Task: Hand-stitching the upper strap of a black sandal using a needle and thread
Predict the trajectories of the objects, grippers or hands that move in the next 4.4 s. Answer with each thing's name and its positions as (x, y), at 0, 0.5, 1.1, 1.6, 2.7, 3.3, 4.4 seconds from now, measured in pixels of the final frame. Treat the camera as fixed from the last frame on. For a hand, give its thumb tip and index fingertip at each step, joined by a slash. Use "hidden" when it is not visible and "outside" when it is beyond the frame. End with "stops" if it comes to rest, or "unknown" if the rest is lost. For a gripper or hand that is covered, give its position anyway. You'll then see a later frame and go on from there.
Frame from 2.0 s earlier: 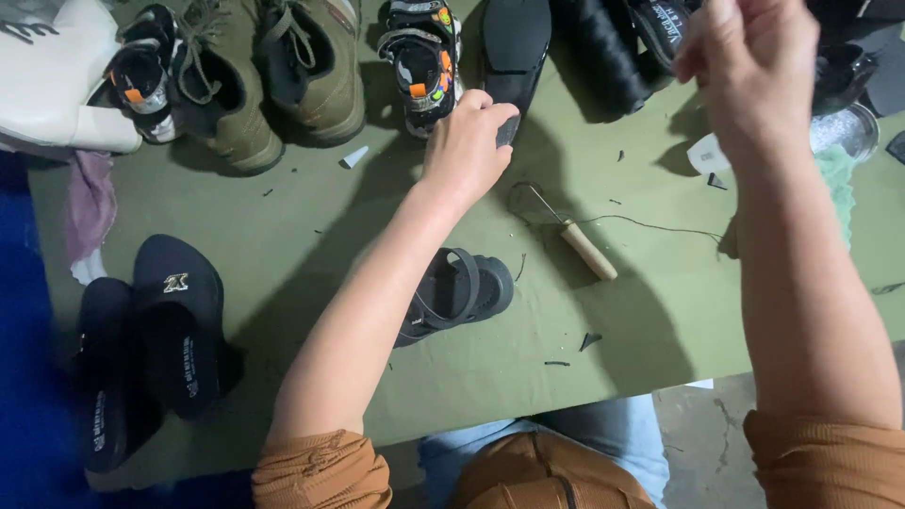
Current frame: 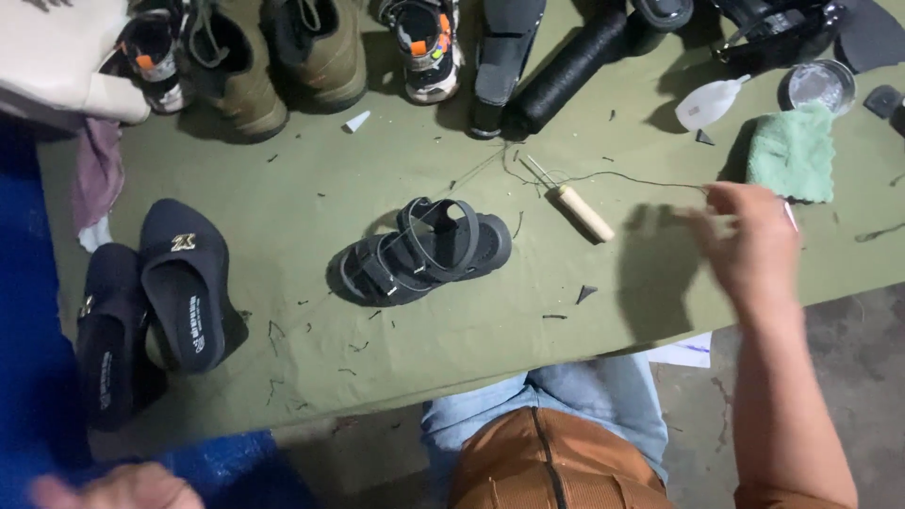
red thread snips: (790, 215) (790, 215) (790, 215) (759, 185) (847, 207) (513, 158) (498, 149)
green cloth: (792, 153) (781, 153) outside hidden hidden hidden hidden
long black thread: (460, 181) (303, 333) (300, 324) (292, 342) (490, 145) (489, 150) (453, 159)
left hand: (103, 474)/(113, 503) (186, 437)/(174, 399) (191, 405)/(179, 385) (216, 401)/(134, 413) (482, 163)/(472, 172) (484, 154)/(492, 162) (424, 162)/(449, 188)
right hand: (694, 213)/(710, 189) (736, 205)/(775, 150) (862, 206)/(883, 193) (758, 212)/(787, 184) (831, 158)/(807, 165) (556, 164)/(557, 131) (531, 155)/(543, 135)

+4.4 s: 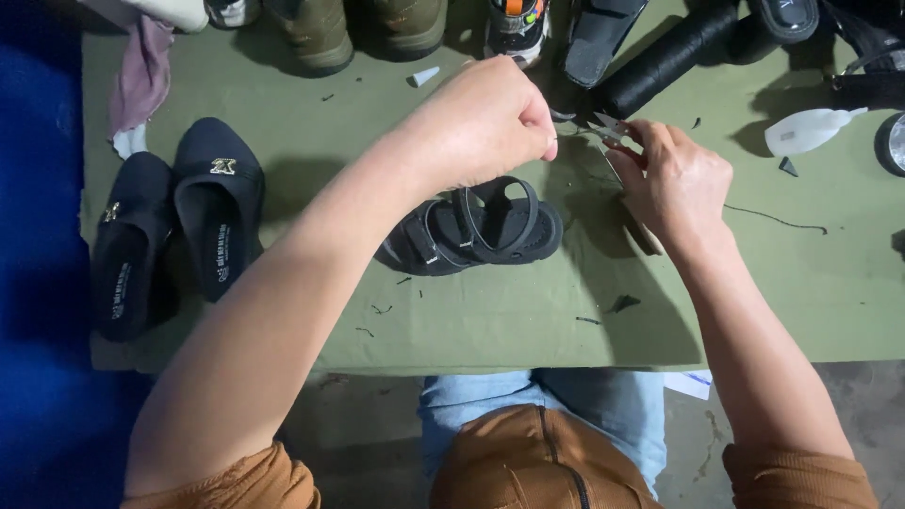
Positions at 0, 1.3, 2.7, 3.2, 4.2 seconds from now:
red thread snips: (619, 134) (744, 242) stops
long black thread: (563, 136) (403, 343) (406, 317) (410, 316) (370, 317)
left hand: (531, 133)/(548, 166) (376, 362)/(400, 368) (512, 355)/(530, 356) (477, 357)/(484, 344) (660, 171)/(680, 159)
right hand: (615, 150)/(633, 131) (685, 125)/(714, 101) (590, 368)/(575, 360) (597, 353)/(590, 347) (655, 238)/(686, 223)

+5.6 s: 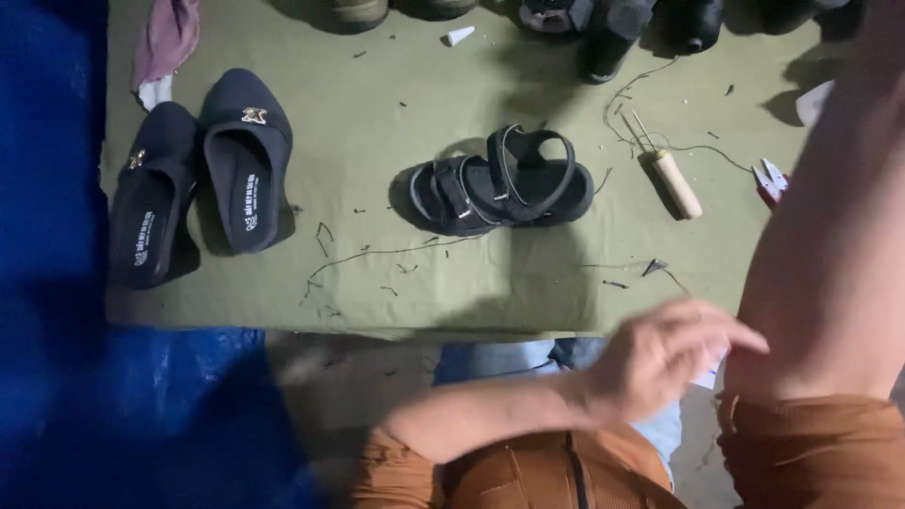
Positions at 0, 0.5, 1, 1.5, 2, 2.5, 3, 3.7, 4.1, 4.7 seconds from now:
long black thread: (452, 242) (492, 252) (514, 289) (553, 237) (540, 230) (529, 232) (556, 234) (539, 227) (545, 211) (491, 228)
left hand: (704, 337)/(750, 331) (763, 419)/(812, 414) (779, 430)/(811, 430) (560, 139)/(598, 109) (595, 62)/(635, 38) (562, 87)/(589, 53) (486, 160)/(511, 132) (460, 205)/(483, 185) (470, 223)/(483, 221) (347, 198)/(343, 182)

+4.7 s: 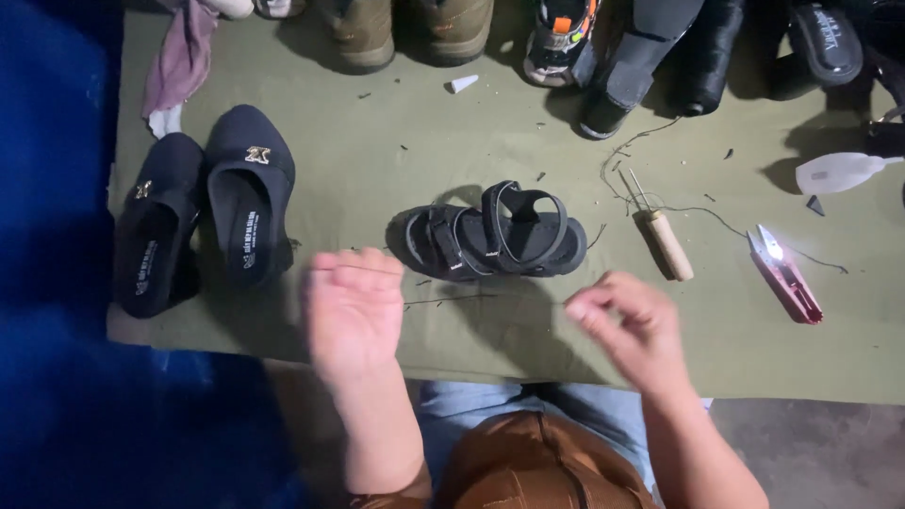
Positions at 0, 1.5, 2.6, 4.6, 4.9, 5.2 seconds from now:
long black thread: (474, 297) (509, 322) (498, 308) (509, 315) stops
short black thread scrap: (718, 216) (718, 216) (718, 216) hidden hidden (819, 213)
left hand: (329, 275)/(324, 263) (537, 271)/(539, 252) (456, 285)/(461, 277) (496, 291)/(501, 286) (486, 287)/(492, 284) (494, 282)/(501, 278)
right hand: (567, 309)/(568, 309) (559, 280)/(556, 271) (669, 294)/(669, 287) unknown

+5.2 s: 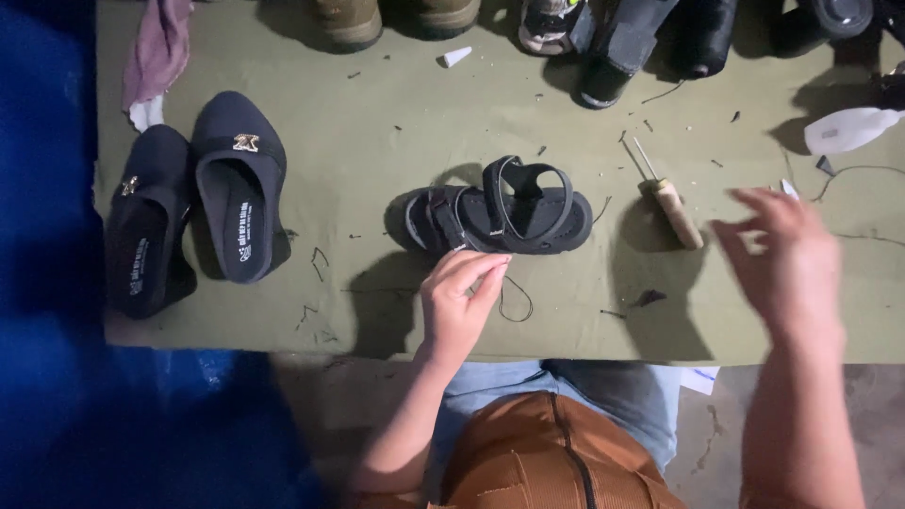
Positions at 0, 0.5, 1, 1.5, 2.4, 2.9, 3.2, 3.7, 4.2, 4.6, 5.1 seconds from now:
wooden-handled awl: (673, 209) (668, 203) (622, 296) (593, 279) (587, 273) (580, 262) (580, 257) (580, 257) (582, 258) (592, 259) (591, 258)
long black thread: (513, 298) (424, 292) (514, 306) (515, 302) (507, 293) (505, 291) (509, 300) stops
left hand: (501, 263)/(508, 259) (535, 252)/(541, 260) (550, 218)/(545, 222) (556, 185)/(546, 191) (539, 151)/(544, 153) (530, 141)/(539, 138) (499, 130)/(509, 123) (500, 209)/(507, 184) (537, 230)/(539, 162) (535, 219)/(547, 150) (531, 196)/(548, 157)
right hand: (720, 221)/(739, 191) (665, 210)/(674, 190) (622, 306)/(614, 275) (596, 288)/(585, 247) (593, 281)/(582, 242) (588, 270)/(575, 231) (583, 263)/(576, 226) (586, 267)/(576, 230) (586, 269)/(578, 231) (593, 271)/(590, 231) (594, 276)/(589, 230)

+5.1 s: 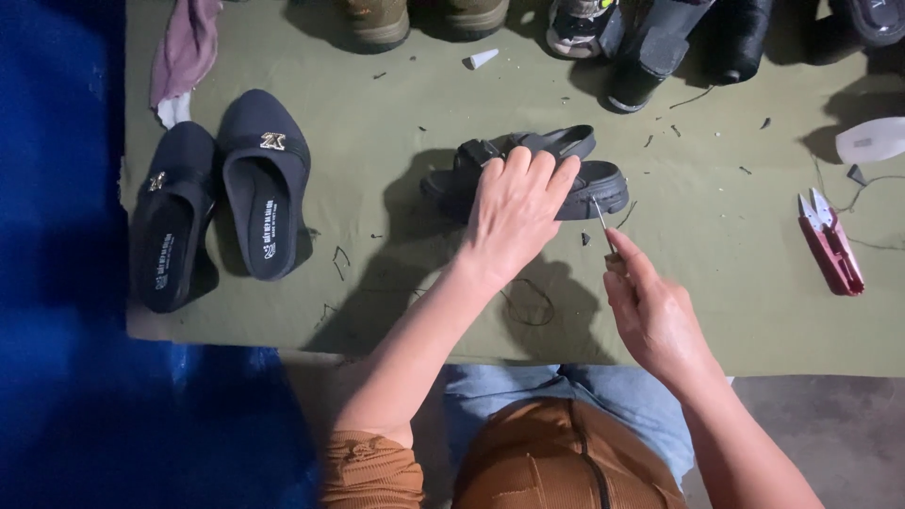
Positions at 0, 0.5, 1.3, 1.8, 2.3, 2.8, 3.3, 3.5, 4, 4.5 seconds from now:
wooden-handled awl: (615, 262) (616, 260) (625, 249) (611, 252) (618, 247) (610, 251) (602, 247) (604, 250) (611, 235) (605, 241)
left hand: (553, 198)/(572, 159) (543, 201)/(557, 175) (539, 207)/(544, 200) (551, 208)/(548, 202) (552, 206)/(552, 201) (552, 209)/(551, 199) (549, 214)/(554, 192) stops
right hand: (616, 280)/(612, 233) (618, 280)/(615, 235) (640, 278)/(614, 225) (610, 263)/(606, 227) (617, 265)/(608, 224) (609, 254)/(599, 221) (597, 264)/(599, 223) (608, 254)/(598, 222) (610, 256)/(604, 220) (601, 251)/(600, 226)

